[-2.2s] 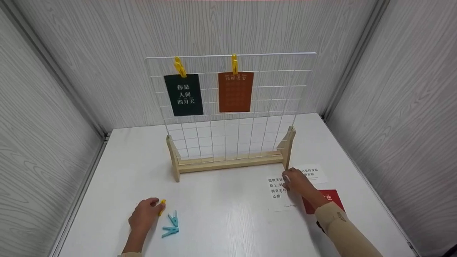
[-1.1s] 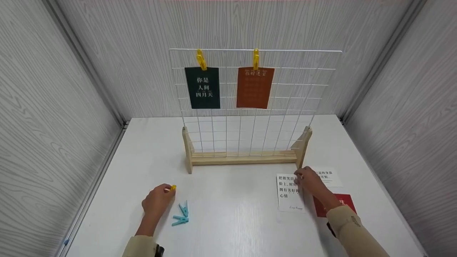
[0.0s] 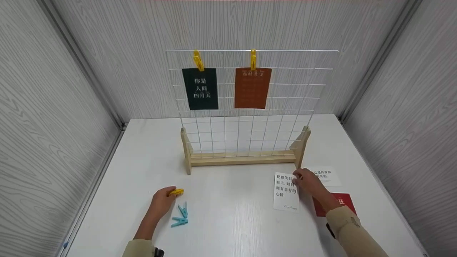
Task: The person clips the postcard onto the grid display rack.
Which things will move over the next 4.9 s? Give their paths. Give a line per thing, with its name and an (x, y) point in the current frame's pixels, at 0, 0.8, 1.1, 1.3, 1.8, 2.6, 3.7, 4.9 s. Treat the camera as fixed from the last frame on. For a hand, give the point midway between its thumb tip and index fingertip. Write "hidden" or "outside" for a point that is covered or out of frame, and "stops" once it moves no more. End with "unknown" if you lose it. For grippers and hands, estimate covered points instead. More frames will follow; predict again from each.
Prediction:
yellow clothespin: (176, 192) (181, 189) (182, 188) (182, 188) (186, 187) (198, 174) (224, 149) (256, 109)
white postcard with four lines of black text: (286, 191) (285, 192) (285, 191) (286, 191) (281, 187) (280, 179) (287, 161) (292, 133)
left hand: (173, 187) (175, 184) (175, 181) (177, 181) (182, 179) (195, 166) (222, 142) (254, 105)
right hand: (289, 174) (289, 173) (290, 172) (290, 171) (289, 168) (289, 158) (297, 142) (304, 113)

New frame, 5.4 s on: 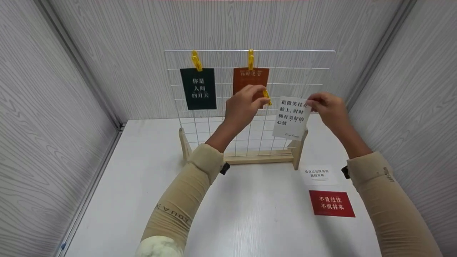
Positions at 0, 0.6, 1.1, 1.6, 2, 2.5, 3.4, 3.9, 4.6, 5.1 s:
yellow clothespin: (267, 97) (276, 88) (286, 77) (290, 70) (291, 67) (299, 61) (302, 62) (303, 62) (306, 64) hidden
white postcard with four lines of black text: (292, 119) (293, 108) (295, 96) (297, 91) (298, 91) (299, 91) stops
left hand: (265, 91) (274, 82) (283, 70) (288, 63) (289, 60) (296, 53) (301, 53) (303, 53) (304, 56) (305, 57)
right hand: (304, 98) (306, 87) (308, 71) (309, 66) (310, 65) stops

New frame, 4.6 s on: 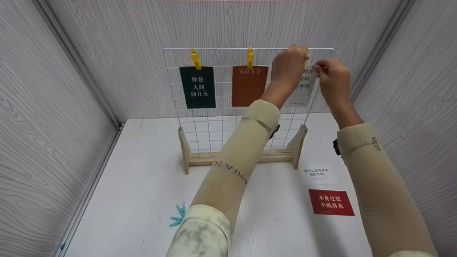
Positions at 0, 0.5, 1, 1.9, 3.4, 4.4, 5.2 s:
left hand: (304, 54) (305, 55) (306, 55) (305, 54) (305, 51) (261, 94) (212, 145)
right hand: (312, 62) (313, 61) (313, 63) (314, 63) (314, 62) (311, 100) (321, 144)

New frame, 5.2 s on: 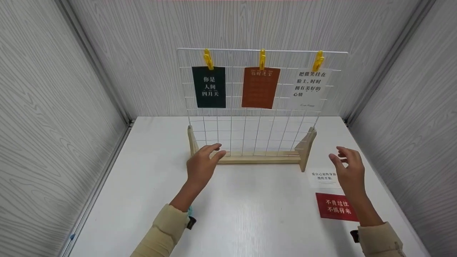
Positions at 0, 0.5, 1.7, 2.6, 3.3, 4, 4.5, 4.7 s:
red postcard with white text: (338, 207) (338, 207) (338, 207) (337, 210) (331, 207) (321, 199) (319, 198) (317, 196)
light blue clothespin: (190, 211) (190, 211) (190, 211) (190, 207) (189, 207) (189, 200) (193, 197) (194, 196)
left hand: (221, 145) (197, 166) (187, 197) (186, 198) (187, 192) stops
right hand: (330, 148) (339, 169) (341, 197) (342, 199) (339, 193) (334, 188) stops

